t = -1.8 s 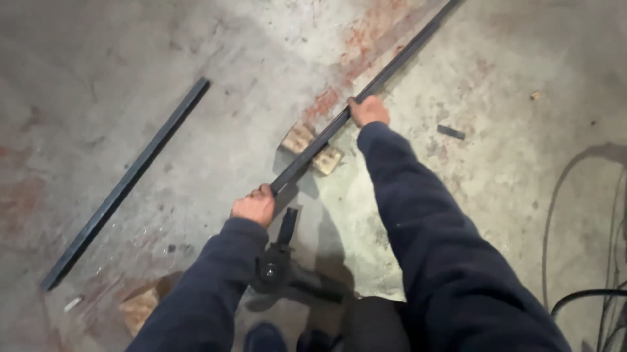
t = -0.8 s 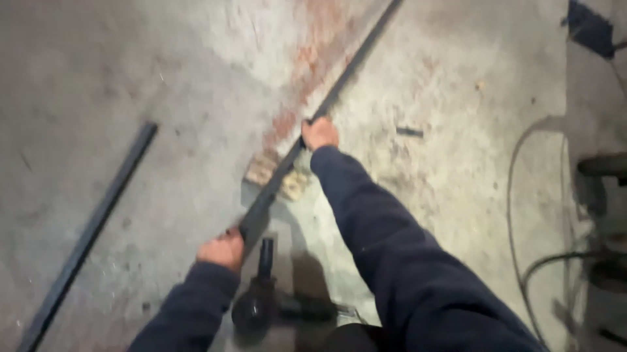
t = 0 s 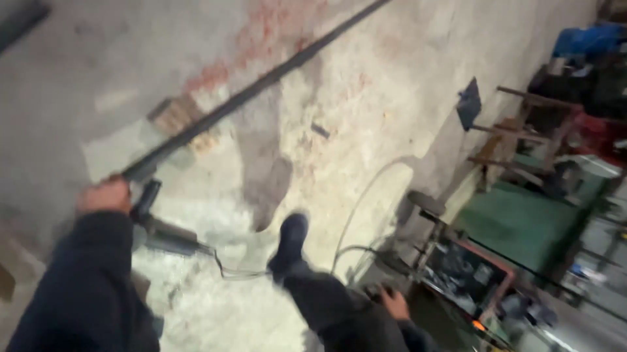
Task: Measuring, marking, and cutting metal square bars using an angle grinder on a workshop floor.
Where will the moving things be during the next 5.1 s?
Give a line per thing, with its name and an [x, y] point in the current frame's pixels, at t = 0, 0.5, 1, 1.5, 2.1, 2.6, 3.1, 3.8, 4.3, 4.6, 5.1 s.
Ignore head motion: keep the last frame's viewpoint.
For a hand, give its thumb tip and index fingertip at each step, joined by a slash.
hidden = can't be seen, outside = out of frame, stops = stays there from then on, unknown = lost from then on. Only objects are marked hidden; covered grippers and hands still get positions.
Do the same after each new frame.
long square metal bar: [279, 71] [273, 77] [268, 94] [256, 86] [248, 94] [209, 120] [235, 107] [269, 91] [271, 80] [265, 92] [253, 114]
shorter square metal bar: [220, 113] [228, 110] [223, 130] [257, 88] [221, 118] [193, 134] [215, 124] [244, 112] [255, 97] [254, 108] [231, 135]
left hand: [124, 186]/[115, 190] [115, 196]/[103, 193] [106, 211]/[93, 210] [122, 203]/[114, 208] [115, 203]/[105, 205] [110, 205]/[104, 206] unknown
right hand: [378, 284]/[381, 282] [344, 46]/[351, 38] [337, 36]/[340, 34] [340, 32]/[339, 30] [338, 55]/[342, 50] [321, 127]/[322, 116] [348, 51]/[351, 56] [335, 52]/[339, 47] unknown

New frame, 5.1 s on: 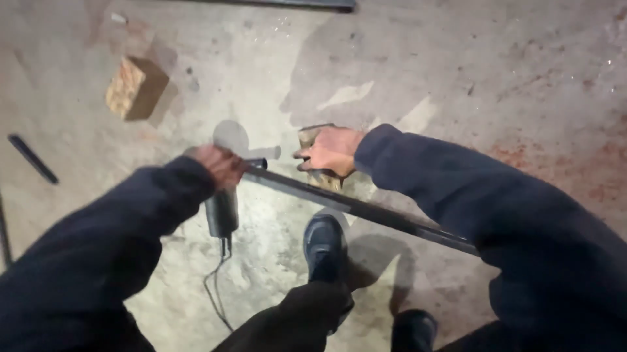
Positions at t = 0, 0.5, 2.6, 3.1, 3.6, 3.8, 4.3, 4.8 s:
long square metal bar: [392, 216] [437, 204] [470, 205] [474, 200] [470, 191] [466, 194] [562, 239] [562, 239]
shorter square metal bar: [353, 207] [400, 195] [410, 195] [411, 194] [413, 184] [412, 187] [418, 182] [459, 193]
wooden block with dark spots: [321, 161] [374, 86] [371, 73] stops
small flat metal strip: hidden hidden hidden hidden hidden hidden [625, 299] [621, 269]
left hand: [234, 176]/[235, 173] [265, 143]/[263, 142] [273, 129]/[262, 133] [272, 130]/[262, 133] [271, 124]/[261, 133] [273, 124]/[265, 130] [400, 181]/[406, 166] [551, 239]/[558, 225]
right hand: [326, 175]/[301, 168] [405, 122]/[414, 73] unknown

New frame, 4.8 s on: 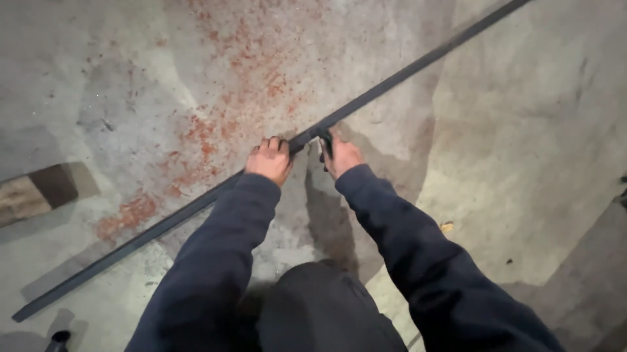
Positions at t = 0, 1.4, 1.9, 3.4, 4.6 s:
long square metal bar: [338, 115] [338, 115] [338, 115] [338, 115] [242, 189]
shorter square metal bar: [191, 208] [169, 218] [166, 217] [155, 220] [141, 181]
small flat metal strip: [324, 143] [298, 135] [320, 165] [347, 204] [183, 278]
left hand: [291, 159]/[284, 146] [266, 176]/[284, 153] [267, 173]/[283, 150] [266, 183]/[276, 165] [155, 249]/[155, 234]
right hand: [321, 145]/[325, 136] [314, 149]/[320, 134] [335, 183]/[339, 170] [358, 206]/[360, 191] [316, 164]/[305, 152]

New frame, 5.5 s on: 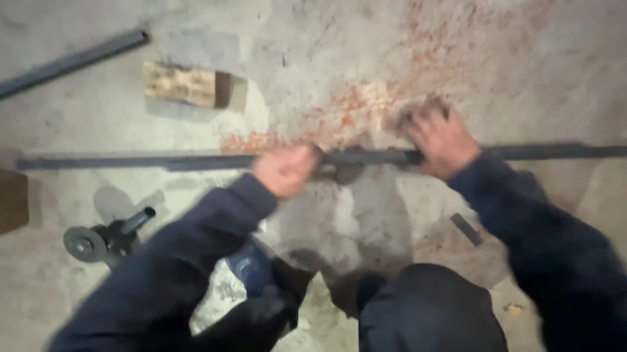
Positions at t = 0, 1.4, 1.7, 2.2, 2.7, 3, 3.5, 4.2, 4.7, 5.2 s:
long square metal bar: [362, 156] [362, 156] [362, 156] [253, 184] [321, 158] [314, 155] [268, 181] [157, 182] [147, 189] [134, 179]
shorter square metal bar: [328, 159] [303, 169] [278, 175] [287, 166] [373, 116] stops
left hand: [309, 167]/[316, 156] [176, 249]/[168, 232] [145, 267]/[134, 253] [156, 236]/[152, 219] [177, 244]/[177, 233] [156, 259]/[152, 249] [174, 201]/[159, 187] [58, 211]/[31, 204] [69, 212]/[47, 203] [57, 211]/[25, 192]
right hand: [412, 167]/[403, 123] [342, 161]/[334, 141] [317, 162]/[307, 148] [363, 141]/[352, 131] [396, 183]/[392, 149] [362, 167]/[360, 149] [396, 184]/[397, 164] [240, 181]/[226, 154] [213, 187]/[201, 164] [220, 176]/[198, 153]

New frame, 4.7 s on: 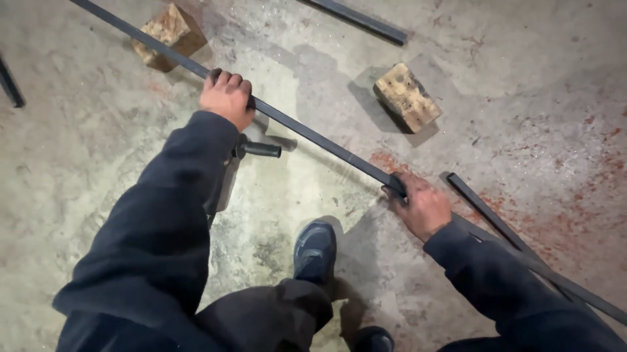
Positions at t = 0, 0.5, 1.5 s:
long square metal bar: [348, 156] [358, 148] [385, 64]
wooden block with orange stains: [168, 37] [168, 37] [209, 41]
left hand: [250, 109]/[245, 90] [263, 109]/[264, 80] [217, 59]/[178, 26]
right hand: [390, 196]/[398, 173] [407, 194]/[413, 168] [545, 186]/[553, 175]

